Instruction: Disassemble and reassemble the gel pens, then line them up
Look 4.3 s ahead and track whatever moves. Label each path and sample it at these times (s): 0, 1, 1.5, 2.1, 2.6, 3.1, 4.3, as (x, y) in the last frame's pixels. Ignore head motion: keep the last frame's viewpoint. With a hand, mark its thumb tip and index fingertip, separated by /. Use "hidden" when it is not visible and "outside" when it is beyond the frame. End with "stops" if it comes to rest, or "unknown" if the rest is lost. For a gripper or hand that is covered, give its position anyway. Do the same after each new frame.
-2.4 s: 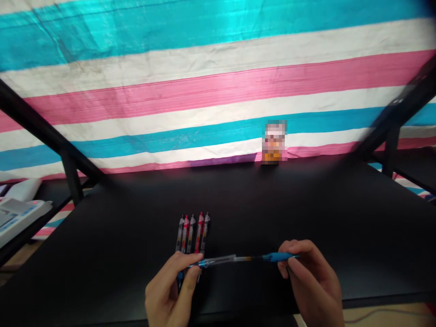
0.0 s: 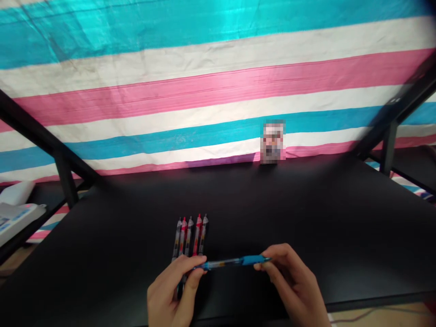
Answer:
blue gel pen: (234, 263) (232, 263) (232, 265) (234, 250) (215, 233) (207, 234) (216, 245)
left hand: (196, 268)/(201, 262) (197, 267)/(202, 262) (197, 267)/(206, 261) (214, 246)/(206, 239) (203, 217)/(186, 201) (210, 208)/(201, 197) (218, 218)/(207, 207)
right hand: (265, 259)/(261, 259) (262, 260)/(258, 262) (263, 261)/(263, 274) (266, 257)/(264, 274) (270, 257)/(261, 247) (268, 259)/(260, 248) (268, 259)/(259, 252)

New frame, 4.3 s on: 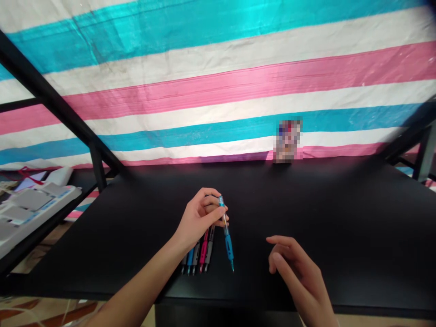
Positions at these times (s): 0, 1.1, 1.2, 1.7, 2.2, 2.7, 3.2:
blue gel pen: (226, 232) (221, 233) (220, 235) (213, 241) stops
left hand: (229, 208)/(219, 198) (227, 212)/(226, 199) (227, 215)/(227, 203) (222, 211)/(221, 206) (181, 206)/(185, 200) (175, 260)/(172, 251) (197, 265)/(188, 235)
right hand: (275, 252)/(267, 245) (276, 247)/(268, 241) (276, 247)/(268, 241) (275, 245)/(267, 238) (282, 244)/(274, 239) (283, 240)/(276, 241) (286, 242)/(279, 244)

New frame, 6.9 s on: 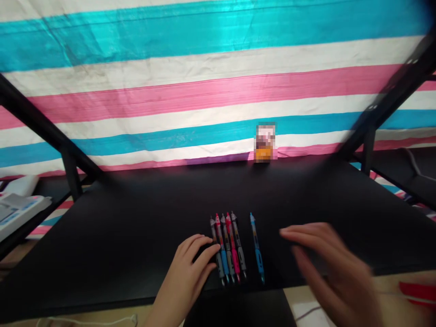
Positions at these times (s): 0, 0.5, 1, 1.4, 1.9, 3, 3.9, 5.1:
gray gel pen: (217, 250) (227, 247) (223, 253) (219, 240) (244, 239) (235, 244) stops
left hand: (208, 256)/(218, 246) (215, 252)/(229, 243) (206, 245)/(225, 244) (202, 237)/(218, 236) (222, 240)/(233, 231) (209, 240)/(218, 246) (205, 242)/(205, 243) (204, 248)/(205, 247)

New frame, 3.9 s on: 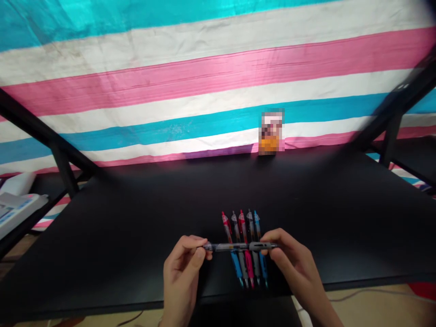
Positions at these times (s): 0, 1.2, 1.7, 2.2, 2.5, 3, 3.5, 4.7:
left hand: (203, 248)/(203, 248) (202, 255)/(204, 253) (196, 250)/(197, 249) (188, 250)/(189, 252) (189, 250)/(189, 252) (194, 250)/(195, 251) (203, 252)/(204, 253) (201, 251)/(201, 253)
right hand: (265, 246)/(264, 251) (271, 245)/(271, 256) (288, 246)/(288, 243) (298, 247)/(297, 246) (300, 248)/(298, 245) (296, 251)/(294, 250) (276, 250)/(273, 270) (269, 250)/(265, 239)

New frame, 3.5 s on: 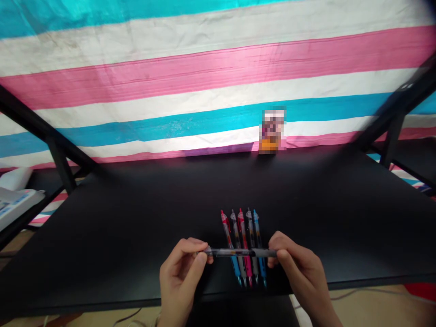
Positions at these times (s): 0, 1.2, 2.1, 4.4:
gray gel pen: (240, 252) (237, 248) (236, 247) (179, 249)
left hand: (201, 250)/(202, 252) (199, 249)/(200, 252) (199, 242)/(202, 240) (178, 227)/(178, 211)
right hand: (275, 250)/(272, 269) (268, 249)/(264, 238) (272, 247)/(277, 273) (267, 257)/(262, 256)

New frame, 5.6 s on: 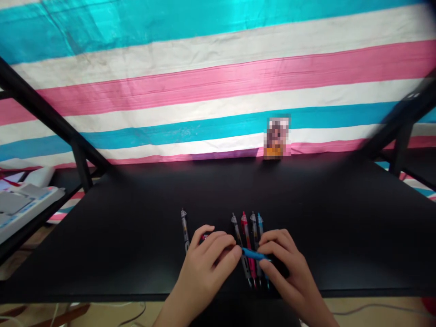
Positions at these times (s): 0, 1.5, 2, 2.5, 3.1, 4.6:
red gel pen with blue grip: (237, 249) (242, 250) (241, 252) (243, 250) (245, 246) (243, 258)
left hand: (227, 250)/(240, 255) (208, 251)/(211, 250) (207, 251)/(211, 252) (206, 250)/(211, 251) (198, 248)/(200, 247) (208, 257)/(211, 259)
right hand: (260, 259)/(258, 264) (275, 246)/(276, 269) (273, 247)/(274, 260) (274, 245)/(269, 254) (285, 247)/(285, 247) (280, 253)/(280, 281)

